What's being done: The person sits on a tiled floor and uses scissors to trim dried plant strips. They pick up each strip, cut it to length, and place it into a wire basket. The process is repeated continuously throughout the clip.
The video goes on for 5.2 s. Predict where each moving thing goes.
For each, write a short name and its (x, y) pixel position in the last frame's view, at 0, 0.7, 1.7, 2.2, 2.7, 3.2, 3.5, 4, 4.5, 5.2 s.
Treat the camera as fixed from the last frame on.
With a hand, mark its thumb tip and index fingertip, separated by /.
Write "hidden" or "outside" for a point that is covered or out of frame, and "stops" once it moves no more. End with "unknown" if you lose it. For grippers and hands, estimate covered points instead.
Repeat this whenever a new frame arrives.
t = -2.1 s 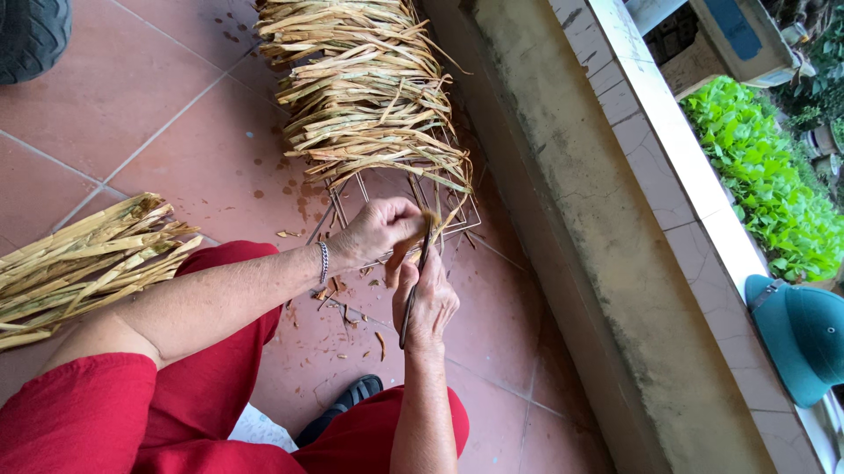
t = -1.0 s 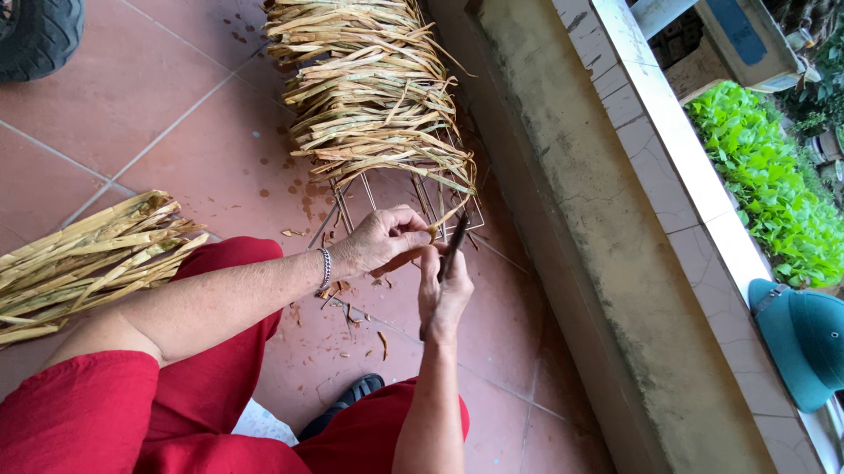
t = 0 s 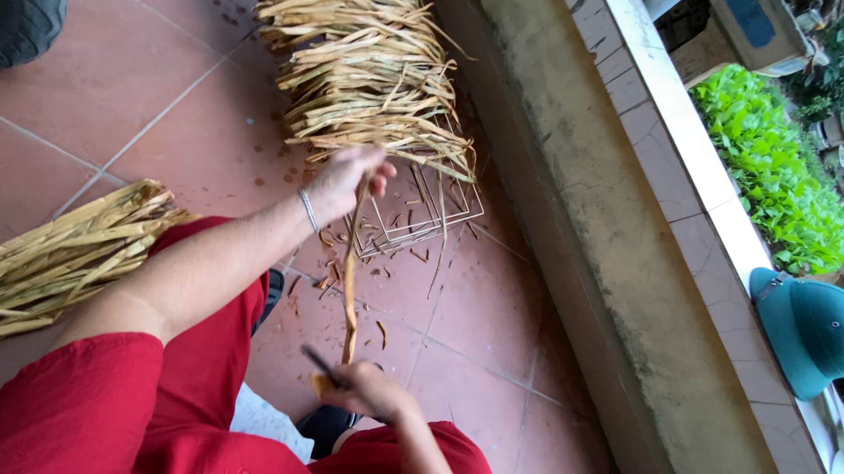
black metal scissors: (338, 382) (424, 300) (467, 299) (471, 289) (464, 291) (468, 297) (454, 292) (440, 282) (439, 282) (467, 277)
dried plant strip: (352, 263) (375, 191) (336, 218) (122, 113) outside hidden hidden hidden hidden hidden
dried plant strip: hidden hidden hidden hidden hidden hidden hidden (392, 159) (404, 168) (421, 230)
left hand: (379, 150)/(380, 158) (394, 193)/(399, 194) (391, 193)/(390, 189) outside outside outside (180, 203)/(185, 200) (333, 197)/(339, 191) (349, 206)/(349, 192) (393, 259)/(426, 246)
right hand: (325, 398)/(333, 392) (424, 297)/(406, 291) (496, 288)/(461, 282) (491, 274)/(461, 273) (486, 273)/(458, 272) (471, 279)/(459, 283) (438, 282)/(451, 279) (421, 277)/(441, 273) (418, 275)/(438, 272) (453, 264)/(465, 262)

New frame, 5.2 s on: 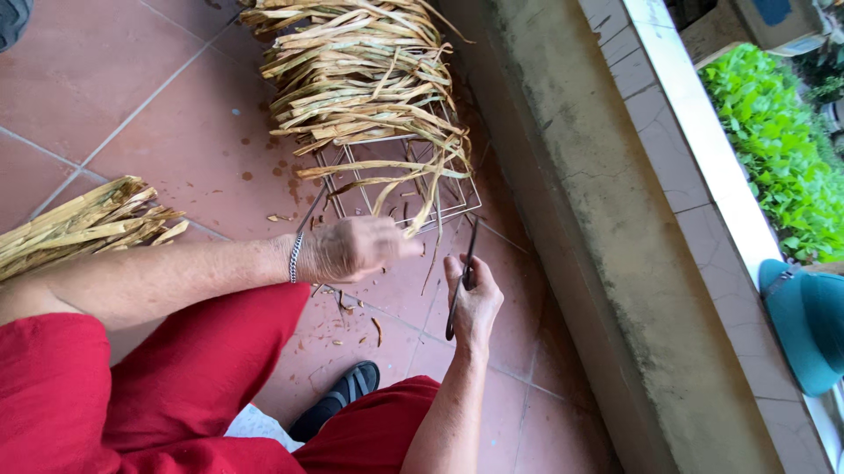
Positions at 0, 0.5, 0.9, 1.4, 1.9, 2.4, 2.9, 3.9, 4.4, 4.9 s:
black metal scissors: (464, 274) (443, 270) (440, 268) (445, 268) (442, 266) (424, 251) (407, 259) (397, 258) stops
dried plant strip: (415, 226) (422, 224) (421, 247) (421, 249) (419, 246) (411, 206) (404, 207) (395, 212) (394, 213) (396, 204)
left hand: (386, 258)/(419, 244) (414, 232)/(423, 230) (411, 255)/(419, 249) (411, 250)/(418, 250) (409, 246)/(411, 244) (404, 218)/(409, 207) (401, 217)/(405, 213) (395, 218)/(404, 217) (393, 223)/(404, 219) (390, 208)/(400, 211)
right hand: (449, 261)/(462, 258) (439, 267)/(433, 251) (425, 257)/(426, 251) (433, 253)/(429, 247) (429, 252)/(425, 248) (411, 242)/(410, 230) (401, 242)/(399, 233) (392, 243)/(396, 240) (390, 242)/(396, 245) (385, 245)/(392, 236)

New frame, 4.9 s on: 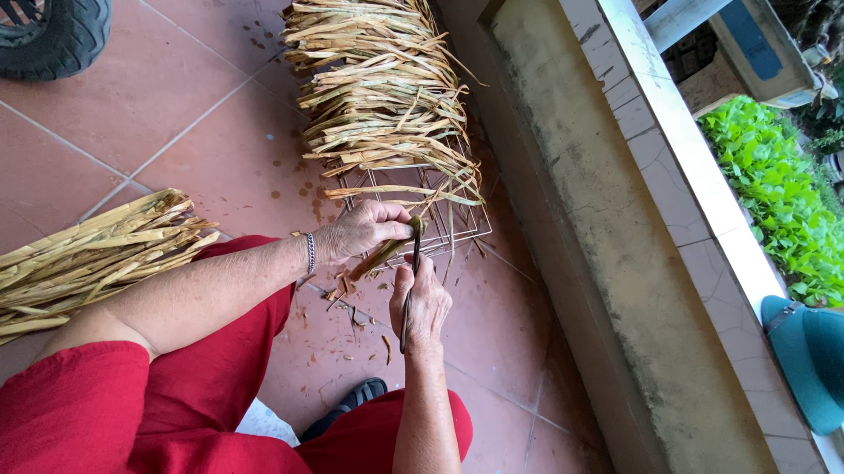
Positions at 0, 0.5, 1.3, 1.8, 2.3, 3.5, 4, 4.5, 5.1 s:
black metal scissors: (411, 276) (410, 275) (411, 274) (435, 268) (483, 293) (434, 320) (449, 325) (464, 326) (473, 323)
dried plant strip: (414, 228) (411, 233) (409, 235) (415, 239) (414, 252) (405, 229) (393, 258) (339, 211) (31, 200)
left hand: (409, 230)/(417, 234) (411, 237)/(419, 240) (411, 242)/(421, 242) (416, 245)/(421, 244) (404, 234)/(392, 224) (409, 234)/(415, 232) (403, 264)/(406, 263) (383, 175)/(389, 176) outside
right hand: (404, 264)/(409, 257) (402, 265)/(412, 259) (402, 261)/(410, 264) (423, 258)/(417, 261) (484, 278)/(473, 274) (440, 320)/(421, 309) (457, 320)/(440, 310) (470, 316)/(451, 314) (478, 302)/(463, 305)

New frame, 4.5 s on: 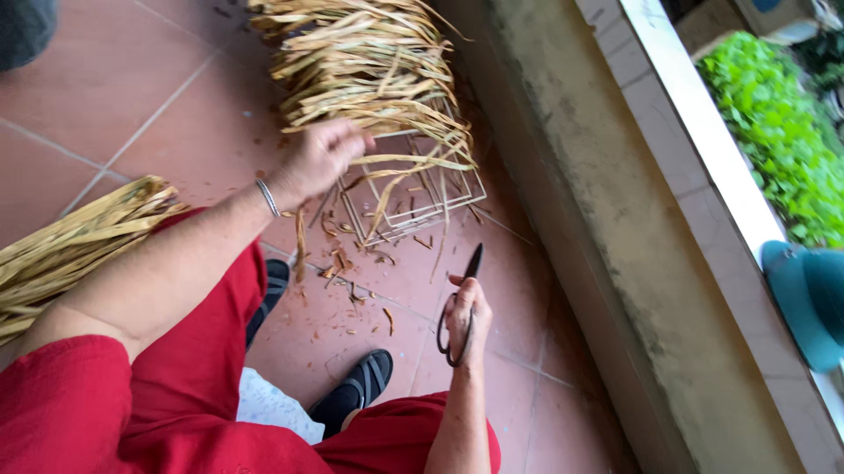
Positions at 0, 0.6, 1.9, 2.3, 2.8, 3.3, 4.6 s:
black metal scissors: (463, 292) (472, 288) (461, 288) (455, 284) (488, 263) (466, 251) (404, 239)
dried plant strip: (323, 184) outside hidden hidden hidden hidden hidden
dried plant strip: (400, 158) hidden (386, 161) (400, 170) (410, 164) (430, 209) (382, 213)
left hand: (366, 142)/(373, 142) outside (315, 192)/(319, 188) (327, 203)/(344, 206) (403, 173)/(418, 155) (431, 194)/(430, 188) (399, 191)/(406, 187)
right hand: (469, 282)/(450, 281) (476, 268)/(461, 272) (441, 282)/(460, 270) (435, 279)/(455, 267) (473, 252)/(485, 243) (444, 239)/(471, 217) (393, 224)/(411, 202)

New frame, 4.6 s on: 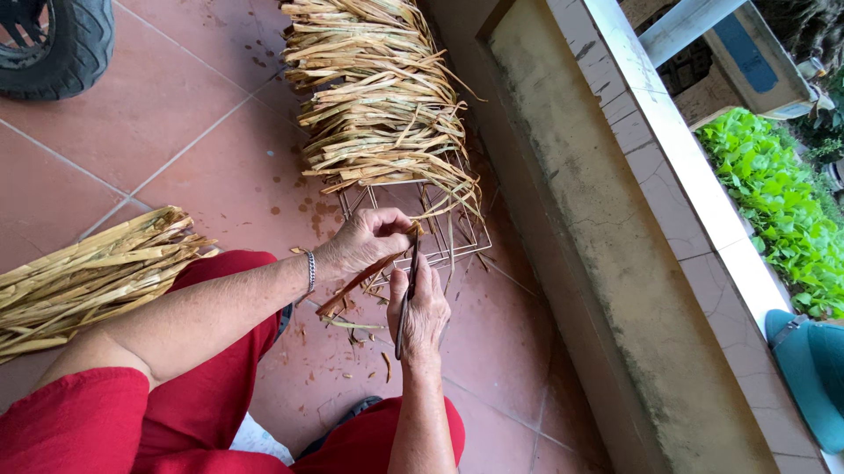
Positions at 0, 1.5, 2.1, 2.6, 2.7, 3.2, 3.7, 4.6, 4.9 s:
black metal scissors: (409, 287) (422, 272) (459, 313) (421, 361) (411, 366) (408, 312) (398, 305) (421, 305) (441, 305)
dried plant strip: (389, 259) (402, 267) (382, 255) (318, 247) (314, 244) (314, 279) (309, 294) (299, 293) (318, 211)
left hand: (408, 240)/(414, 236) (405, 239)/(408, 230) (358, 204)/(358, 210) (272, 112)/(283, 117) (274, 110)/(287, 114) (381, 242)/(382, 253) (391, 271)/(386, 277) (387, 244)/(385, 249) (323, 108)/(334, 117)
right hand: (399, 272)/(418, 252) (411, 262)/(413, 256) (459, 297)/(445, 306) (405, 351)/(408, 363) (393, 356)/(400, 359) (403, 310)/(395, 292) (396, 299)/(385, 296) (439, 292)/(408, 289) (465, 289)/(430, 286)

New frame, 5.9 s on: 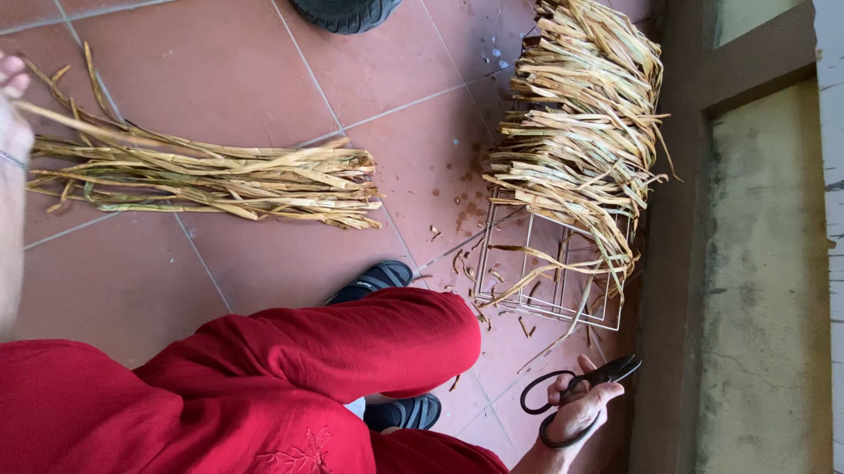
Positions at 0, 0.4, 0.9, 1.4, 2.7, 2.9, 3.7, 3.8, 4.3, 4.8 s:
black metal scissors: (583, 386) (577, 391) (565, 394) (549, 390) (597, 431) (597, 431) (559, 391) (557, 390) (554, 376) (547, 375)
dried plant strip: (132, 140) (212, 152) (212, 152) hidden hidden hidden hidden hidden hidden hidden
dried plant strip: (547, 267) (547, 267) (547, 267) (547, 267) (571, 323) (593, 375) (584, 347) (584, 345) (573, 363) (554, 334)
left hand: (12, 21)/(22, 18) (128, 51)/(137, 46) (279, 173)/(279, 165) (293, 190)/(285, 166) (527, 360)/(538, 368) (574, 370)/(597, 363) (572, 351)/(574, 349) (571, 348)/(573, 347) (565, 367)/(577, 365) (530, 307)/(565, 314)
right hand: (625, 387)/(580, 359) (616, 389)/(575, 364) (594, 386)/(561, 373) (577, 381)/(547, 367) (626, 442)/(598, 402) (632, 451)/(601, 401) (565, 390)/(559, 362) (564, 389)/(554, 364) (552, 356)/(549, 351) (539, 354)/(530, 355)

